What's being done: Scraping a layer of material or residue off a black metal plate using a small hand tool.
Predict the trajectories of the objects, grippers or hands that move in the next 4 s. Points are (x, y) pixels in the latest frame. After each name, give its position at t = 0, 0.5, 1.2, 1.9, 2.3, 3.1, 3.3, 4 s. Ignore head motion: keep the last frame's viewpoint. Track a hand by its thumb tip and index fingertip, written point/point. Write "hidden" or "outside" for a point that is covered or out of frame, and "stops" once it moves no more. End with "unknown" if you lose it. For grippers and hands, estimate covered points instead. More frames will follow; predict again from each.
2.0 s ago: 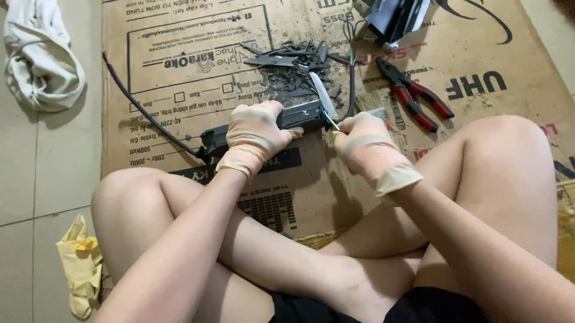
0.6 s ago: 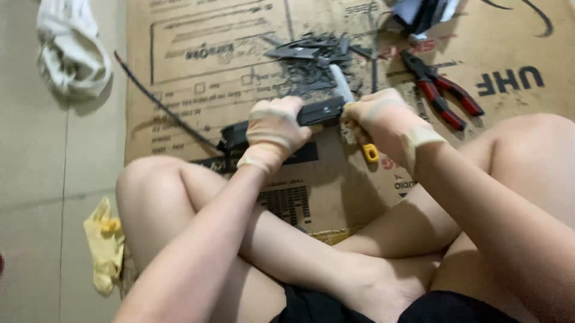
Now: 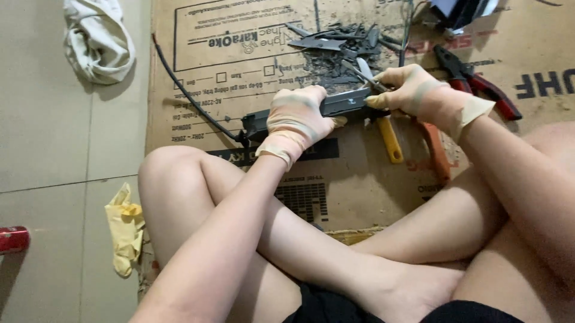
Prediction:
black potted power supply module with cables: (310, 112) (308, 114) (312, 115) (313, 115) (314, 118) (335, 115) (331, 133) (329, 139)
wooden-handled screwdriver: (385, 88) (384, 86) (392, 85) (388, 94) (389, 95) (420, 67) (417, 87) (472, 84)
left hand: (329, 126)/(320, 103) (334, 127)/(319, 107) (327, 122)/(320, 106) (333, 127)/(321, 107) (336, 130)/(323, 108) (360, 103)/(334, 110) (364, 109)/(341, 113) (378, 92)/(360, 115)
right hand: (369, 105)/(368, 87) (369, 98)/(368, 92) (386, 102)/(374, 90) (376, 121)/(374, 101) (380, 124)/(377, 107) (402, 73)/(403, 77) (396, 93)/(408, 102) (465, 83)/(478, 90)

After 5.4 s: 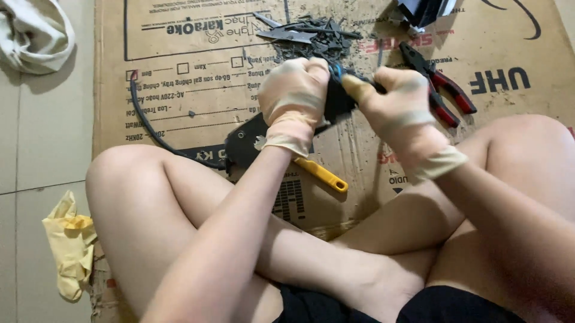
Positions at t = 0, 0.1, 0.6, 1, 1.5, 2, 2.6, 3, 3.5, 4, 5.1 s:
black potted power supply module with cables: (287, 120) (286, 120) (285, 123) (287, 120) (287, 116) (280, 116) (244, 123) (254, 142) (274, 140) (275, 138) (277, 146)
wooden-handled screwdriver: hidden hidden hidden (410, 116) (410, 116) (410, 116) (410, 116) (410, 116) (410, 116) (416, 116) (365, 155)
left hand: (314, 61)/(317, 83) (305, 51)/(303, 77) (316, 64)/(308, 82) (326, 66)/(318, 83) (318, 69)/(307, 83) (303, 66)/(304, 84) (232, 54)/(251, 82) (266, 86)/(275, 111) (312, 89)/(301, 108) (309, 84)/(301, 101) (297, 107)/(292, 125)
right hand: (351, 81)/(369, 107) (343, 64)/(362, 92) (349, 67)/(364, 83) (364, 83)/(373, 98) (347, 101)/(346, 70) (342, 63)/(335, 64) (311, 56)/(309, 55) (349, 94)/(350, 100) (347, 93)/(342, 92) (411, 120)/(430, 116) (356, 159)/(363, 156)

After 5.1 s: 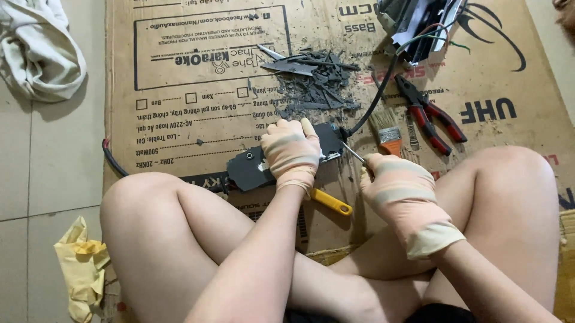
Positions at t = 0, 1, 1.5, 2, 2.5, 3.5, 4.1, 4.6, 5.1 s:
wooden-handled screwdriver: (370, 167) (374, 152) (382, 162) (373, 167) (369, 161) (372, 167) (372, 147) (365, 155) (359, 156)
left hand: (305, 119)/(298, 135) (309, 122)/(304, 134) (311, 124)/(306, 136) (311, 124)/(306, 136) (314, 127)/(308, 137) (318, 128)/(309, 135) (314, 123)/(308, 136) stops
right hand: (364, 171)/(367, 168) (367, 151)/(373, 156) (372, 161)/(381, 177) (364, 160)/(374, 184) (361, 152)/(375, 174) (358, 169)/(375, 180) (380, 168)/(385, 165) (369, 177)/(378, 183) (345, 142)/(355, 155)

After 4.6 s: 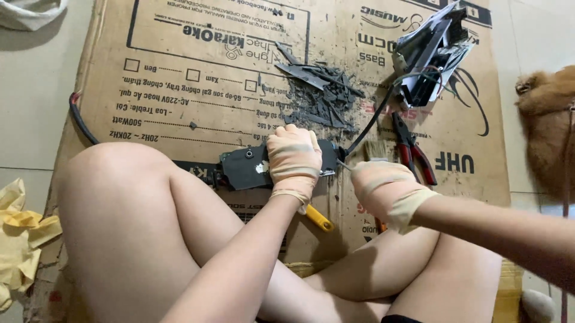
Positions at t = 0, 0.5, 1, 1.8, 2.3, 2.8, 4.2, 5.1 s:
black potted power supply module with cables: (279, 164) (281, 164) (281, 162) (286, 163) (282, 167) (289, 159) (283, 150) (327, 164)
wooden-handled screwdriver: (362, 174) (358, 175) (363, 168) (360, 180) (374, 153) (385, 162) (356, 172) (370, 136)
left hand: (311, 132)/(302, 142) (315, 130)/(305, 142) (315, 131)/(305, 141) (318, 137)/(309, 145) (312, 142)/(304, 146) (312, 132)/(304, 140) (343, 102)/(321, 110) (377, 98)/(375, 122)
right hand: (362, 196)/(369, 203) (346, 157)/(357, 174) (356, 161)/(368, 179) (358, 192)/(362, 185) (369, 150)/(390, 170) (380, 163)/(391, 182) (354, 163)/(345, 172) (363, 152)/(360, 139)

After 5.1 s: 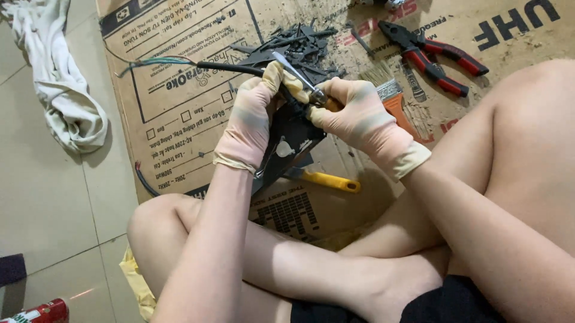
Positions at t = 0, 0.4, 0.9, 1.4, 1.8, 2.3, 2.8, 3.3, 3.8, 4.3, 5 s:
black potted power supply module with cables: (277, 148) (265, 162) (278, 141) (278, 151) (277, 157) (275, 158) (273, 160) (272, 157) (264, 159) stops
wooden-handled screwdriver: (317, 93) (365, 45) (377, 80) (363, 142) (361, 145) (363, 129) (362, 115) (360, 109) (360, 115) (357, 120) (339, 124)
left hand: (273, 64)/(291, 86) (254, 82)/(274, 106) (267, 59)/(288, 77) (294, 74)/(292, 94) (300, 73)/(292, 89) (297, 75)/(291, 90) (296, 76)/(291, 91) (295, 77)/(290, 92) (288, 78)/(287, 92) (290, 75)/(288, 90) (291, 74)/(289, 87)
right hand: (318, 113)/(312, 102) (348, 60)/(350, 54) (365, 89)/(365, 94) (357, 135)/(365, 163) (349, 144)/(359, 168) (352, 123)/(371, 142) (362, 112)/(379, 119) (360, 97)/(379, 106) (354, 90)/(378, 103) (346, 117)/(373, 138) (327, 125)/(348, 142)

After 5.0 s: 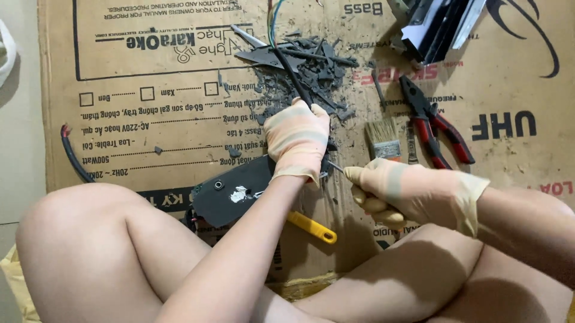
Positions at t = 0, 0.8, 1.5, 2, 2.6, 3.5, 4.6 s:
black potted power supply module with cables: (259, 181) (261, 181) (272, 181) (266, 185) (264, 184) (259, 188) (260, 187)
wooden-handled screwdriver: (356, 179) (331, 177) (351, 174) (366, 198) (364, 191) (351, 195) (346, 198)
left hand: (312, 102)/(300, 108) (321, 97)/(308, 101) (312, 94)/(317, 111) (310, 98)/(307, 111) (306, 101)/(303, 119) stops
right hand: (341, 174)/(361, 201) (327, 165)/(326, 187) (351, 166)/(338, 190) (354, 193)/(364, 223) (359, 187)/(373, 213) (340, 186)/(357, 215) (338, 197)/(349, 211)

